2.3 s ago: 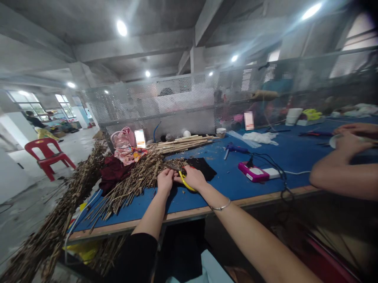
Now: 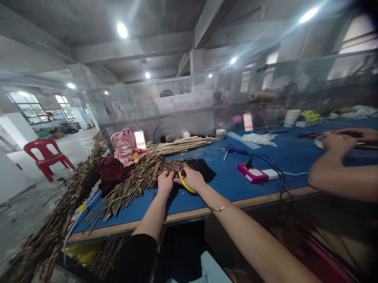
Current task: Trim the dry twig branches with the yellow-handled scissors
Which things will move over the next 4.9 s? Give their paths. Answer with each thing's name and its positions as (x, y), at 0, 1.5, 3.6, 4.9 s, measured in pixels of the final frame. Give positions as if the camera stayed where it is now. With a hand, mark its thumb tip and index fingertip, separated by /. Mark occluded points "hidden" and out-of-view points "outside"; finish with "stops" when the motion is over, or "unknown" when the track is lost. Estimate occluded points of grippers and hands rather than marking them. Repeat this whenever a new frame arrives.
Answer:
yellow-handled scissors: (181, 177) (182, 176) (184, 173) (192, 151)
dry twig branch: (174, 174) (172, 173) (154, 165) hidden
left hand: (174, 171)/(176, 173) (170, 171)/(172, 174) (160, 164)/(159, 166) (174, 163)/(171, 172)
right hand: (175, 180)/(183, 173) (176, 178)/(185, 173) (177, 175)/(186, 171) (184, 150)/(185, 154)

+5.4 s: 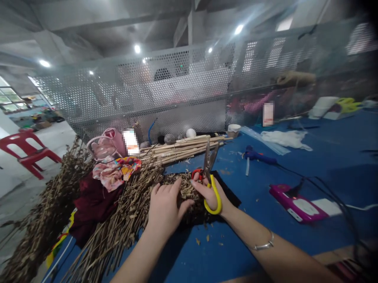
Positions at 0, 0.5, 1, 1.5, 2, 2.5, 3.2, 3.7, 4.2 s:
yellow-handled scissors: (209, 178) (209, 183) (214, 175) (207, 180) (202, 184) (191, 193) (191, 196) stops
dry twig branch: hidden hidden hidden (153, 182) (183, 199) (179, 194) (182, 195) stops
left hand: (190, 201)/(182, 180) (166, 183)/(167, 187) (144, 177)/(147, 176) (160, 184)/(153, 176) (184, 198)/(189, 205) (177, 192)/(181, 192) (181, 195)/(183, 195) stops
right hand: (192, 182)/(195, 182) (193, 185)/(196, 183) (198, 178)/(203, 176) (193, 185)/(196, 183) (189, 189)/(191, 183) (183, 206)/(186, 190) (181, 207)/(184, 191) (181, 208)/(185, 192) (180, 208)/(187, 194)

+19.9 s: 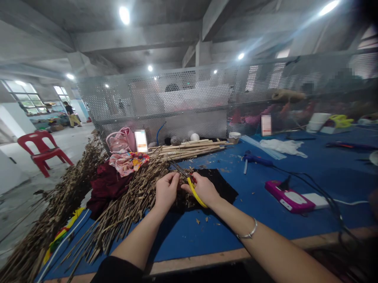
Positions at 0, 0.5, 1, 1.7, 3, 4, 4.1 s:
yellow-handled scissors: (190, 182) (189, 182) (188, 183) (188, 183) (197, 173) stops
dry twig branch: (178, 175) (178, 175) (177, 175) (174, 175) (150, 161) (159, 165) (163, 166)
left hand: (179, 175)/(182, 178) (178, 175)/(182, 181) (178, 175)/(181, 180) (174, 175)/(178, 180) (151, 165)/(150, 160) (161, 168)/(161, 163) (165, 167)/(163, 163)
right hand: (183, 186)/(192, 183) (182, 188)/(190, 181) (182, 190)/(189, 180) (181, 190)/(190, 181) (191, 176)/(198, 178) (189, 178)/(196, 179) (189, 178)/(196, 180)

